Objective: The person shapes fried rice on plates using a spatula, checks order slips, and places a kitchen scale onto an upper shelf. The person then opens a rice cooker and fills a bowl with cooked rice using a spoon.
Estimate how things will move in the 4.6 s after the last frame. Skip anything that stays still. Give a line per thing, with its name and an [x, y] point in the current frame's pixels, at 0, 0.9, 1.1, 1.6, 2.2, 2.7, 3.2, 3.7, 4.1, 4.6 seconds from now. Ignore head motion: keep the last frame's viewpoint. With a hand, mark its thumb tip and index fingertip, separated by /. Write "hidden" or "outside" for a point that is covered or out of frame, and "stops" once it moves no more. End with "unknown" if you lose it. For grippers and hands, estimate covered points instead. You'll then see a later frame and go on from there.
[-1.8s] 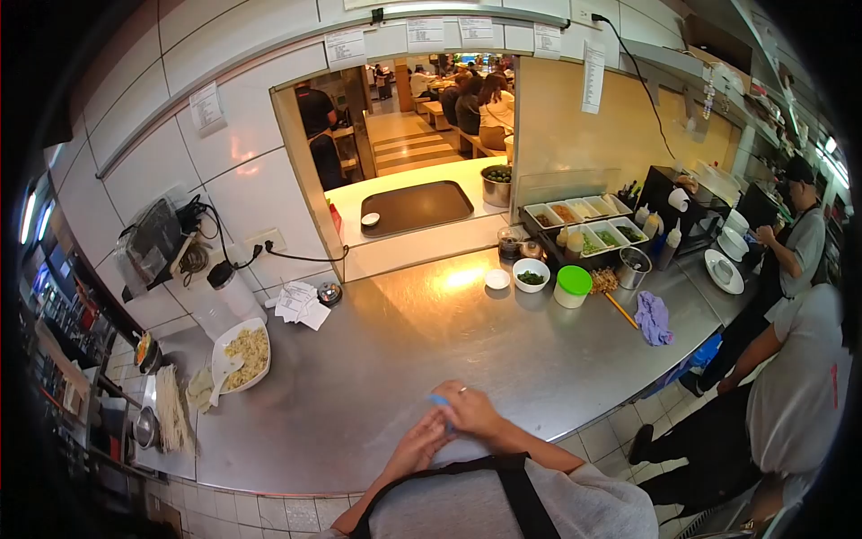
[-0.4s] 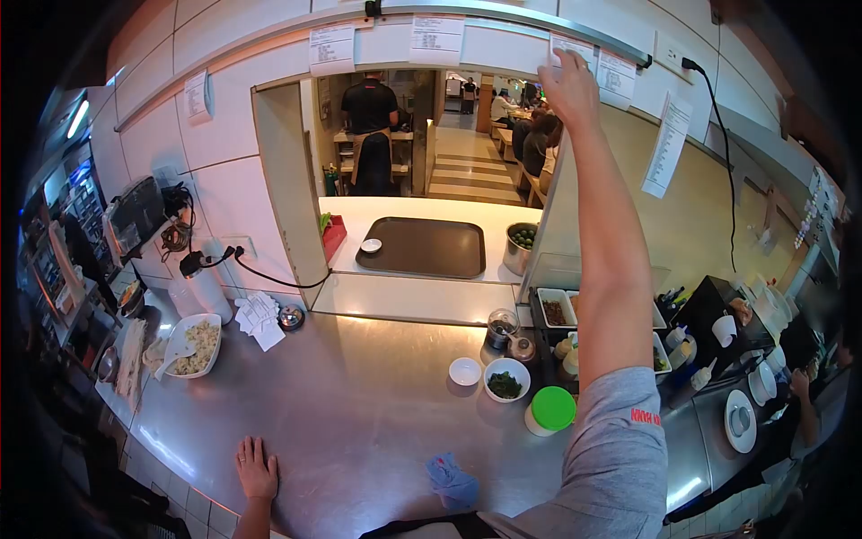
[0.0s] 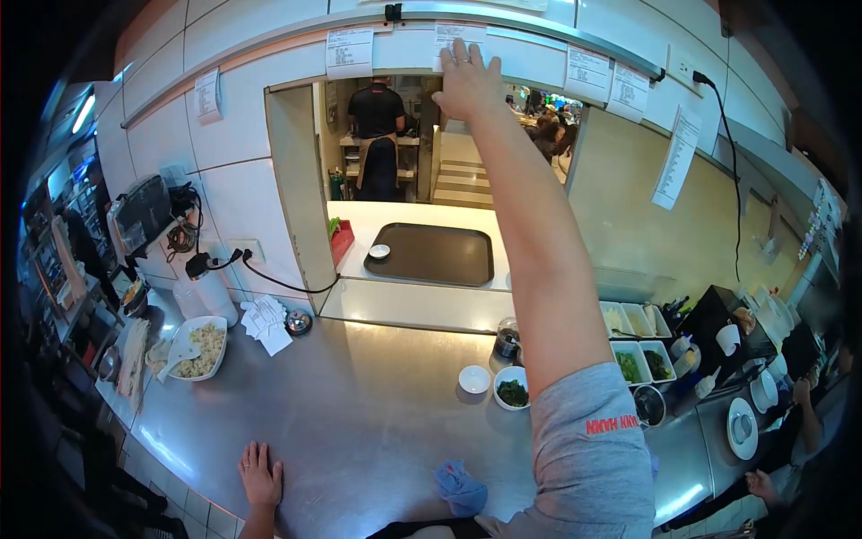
blue cloth: [461, 488] [461, 488] [461, 488] [461, 488] [461, 488] [461, 488] [461, 488] [461, 488] [426, 487] [425, 527]
white paper order slip: [349, 53] [333, 55] [389, 49] [480, 49] [380, 47] [353, 58] hidden hidden hidden hidden
white paper order slip: [459, 42] [539, 60] [539, 60] [539, 60] [539, 60] [539, 60] hidden hidden hidden hidden
left hand: [278, 467]/[263, 447] [275, 467]/[258, 447] [275, 468]/[259, 447] [279, 468]/[262, 449] [277, 468]/[260, 447] [282, 478]/[273, 458] [266, 473]/[262, 461] [287, 508]/[277, 489] outside/[378, 529] [417, 517]/[442, 510]
right hand: [445, 86]/[454, 46] [340, 86]/[343, 52] [396, 102]/[403, 58] [454, 81]/[485, 51] [396, 64]/[414, 41] [212, 105]/[223, 102] [321, 505]/[316, 493] [462, 497]/[464, 475] [427, 512]/[424, 496] [424, 531]/[416, 508]

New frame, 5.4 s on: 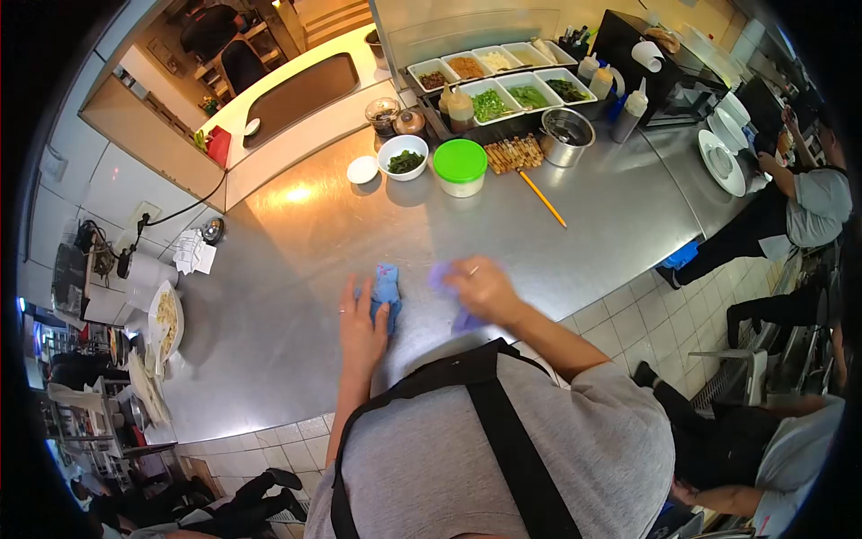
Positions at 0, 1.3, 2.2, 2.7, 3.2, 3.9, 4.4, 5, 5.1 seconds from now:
blue cloth: [387, 294] [389, 303] [389, 303] [389, 303] [389, 303] [389, 303] [380, 320] [396, 320] [380, 358]
left hand: [386, 307]/[369, 283] [298, 332]/[280, 322] stops
right hand: [456, 292]/[446, 277] [392, 168]/[394, 165] [380, 101]/[381, 98] [381, 99]/[380, 98] [381, 101]/[383, 99] [370, 112]/[371, 106] [383, 335]/[363, 311] [357, 388]/[328, 372] [357, 382]/[329, 363]

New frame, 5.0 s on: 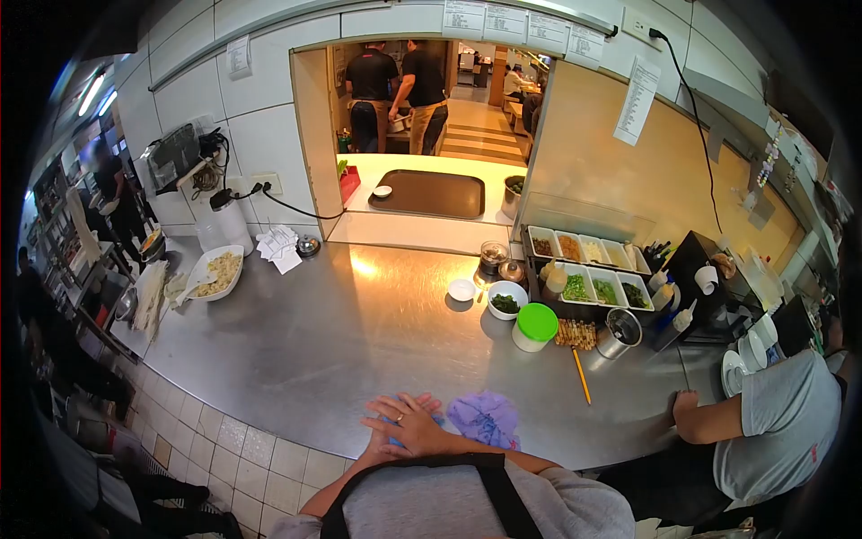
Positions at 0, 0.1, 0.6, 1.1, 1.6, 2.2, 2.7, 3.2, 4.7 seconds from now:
blue cloth: [434, 412] [402, 434] [405, 430] [433, 425] [425, 429] [450, 413] [432, 421] [451, 416] [528, 390]
left hand: [386, 404]/[407, 398] [390, 401]/[412, 396] [399, 412]/[413, 416] [420, 417]/[432, 409] [414, 419]/[418, 426] [420, 428]/[422, 416] [395, 401]/[407, 411] [232, 351]/[242, 357] [195, 302]/[184, 295]
right hand: [383, 442]/[369, 417] [384, 438]/[372, 411] [413, 418]/[404, 403] [449, 395]/[449, 400] [448, 406]/[450, 408] [459, 402]/[456, 394] [458, 390]/[467, 403] [456, 431]/[449, 408] [421, 412]/[426, 403]

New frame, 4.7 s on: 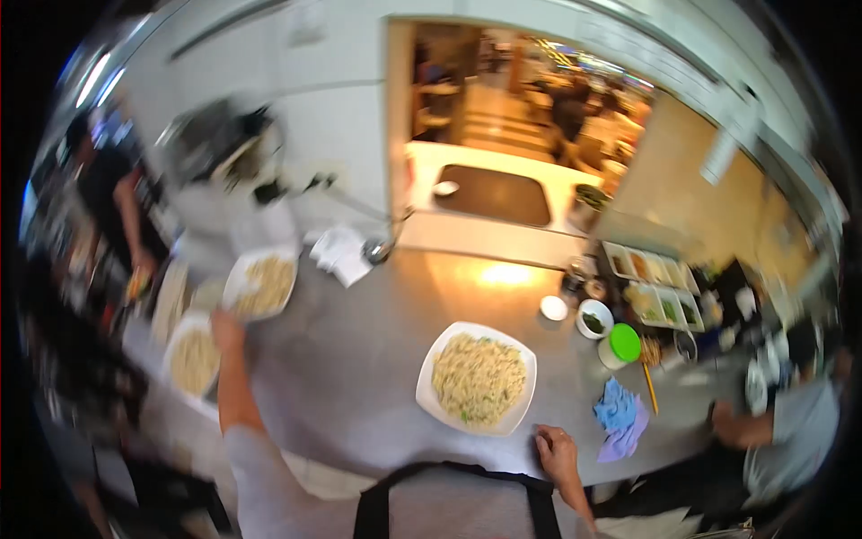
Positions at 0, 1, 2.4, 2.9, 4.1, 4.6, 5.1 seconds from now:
white square plate of fried rice: [477, 379] [477, 379] [497, 400] [492, 403] [486, 410] [493, 414] [498, 409]
white plastic rice spatula: [240, 292] [284, 280] [546, 383] [528, 381] [508, 413] [490, 415] [551, 391]
left hand: [235, 317]/[221, 309] [265, 314]/[257, 308] [474, 437]/[466, 417] [474, 431]/[455, 411] [447, 430]/[434, 416] [455, 429]/[459, 426] [471, 444]/[453, 429]
right hand: [540, 440]/[542, 430] [540, 402]/[539, 388] [569, 404]/[560, 389] [556, 404]/[543, 389] [555, 412]/[531, 409] [526, 413]/[512, 410] [599, 401]/[581, 395]

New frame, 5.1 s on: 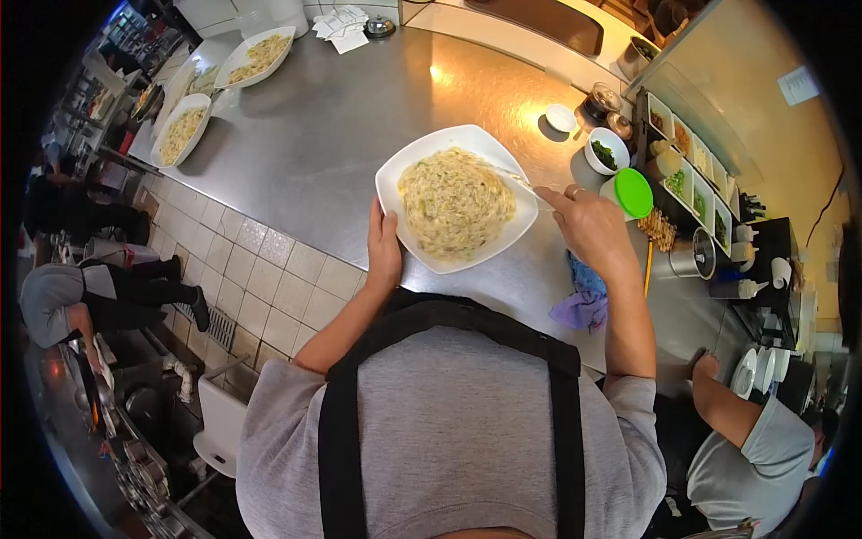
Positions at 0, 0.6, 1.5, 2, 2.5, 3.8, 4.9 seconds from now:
white square plate of fried rice: [457, 199] [459, 198] [471, 198] [466, 195] [463, 170] [389, 88] [324, 55]
white square plate of fried rice: [181, 132] [181, 132] [181, 132] [181, 132] [181, 132] [197, 154] [404, 164]
white plastic rice spatula: [509, 177] [521, 206] [489, 215] [494, 201] [503, 158] [467, 91] [471, 133]
left hand: [393, 211]/[385, 194] [392, 184]/[402, 185] [415, 213]/[422, 202] [420, 224]/[423, 206] [420, 197]/[426, 189] [198, 198]/[207, 192] [356, 179]/[371, 177]
right hand: [568, 214]/[545, 194] [540, 254]/[542, 231] [529, 242]/[517, 231] [527, 241]/[521, 223] [520, 192]/[520, 179] [418, 121]/[425, 101] [480, 161]/[480, 141]

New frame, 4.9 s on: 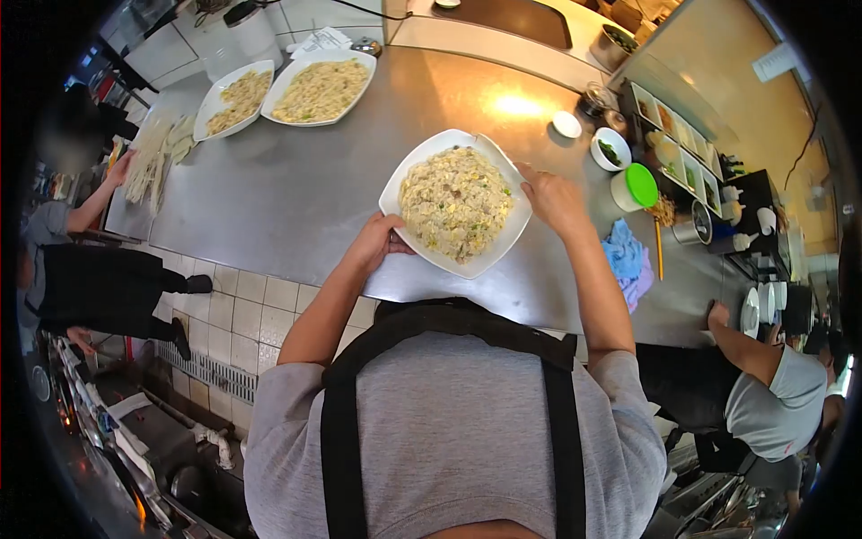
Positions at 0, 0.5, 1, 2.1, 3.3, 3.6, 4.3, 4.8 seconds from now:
blue cloth: [622, 251] [622, 251] [622, 251] [622, 251] [622, 251] [620, 251] [664, 278] [669, 276]
purple cloth: [638, 282] [638, 282] [638, 282] [638, 282] [638, 282] [638, 282] [655, 316] [686, 294]
white square plate of fried rice: [457, 202] [501, 204] [511, 203] [510, 203] [514, 204] [510, 202] [448, 199] [421, 192]
white plastic rice spatula: [498, 156] [527, 188] [494, 222] [510, 205] [712, 190] [709, 239] stops
left hand: [403, 222]/[412, 215] [453, 229]/[444, 210] [443, 205]/[446, 206] [444, 208]/[437, 203] [455, 214]/[451, 204] [452, 215]/[445, 201] [384, 221]/[371, 203] [374, 285]/[391, 276]
right hand: [524, 188]/[520, 167] [579, 224]/[569, 207] [569, 220]/[542, 215] [593, 230]/[575, 212] [726, 214]/[730, 206] [634, 274]/[639, 258] [674, 291]/[675, 292] [660, 297]/[667, 286]

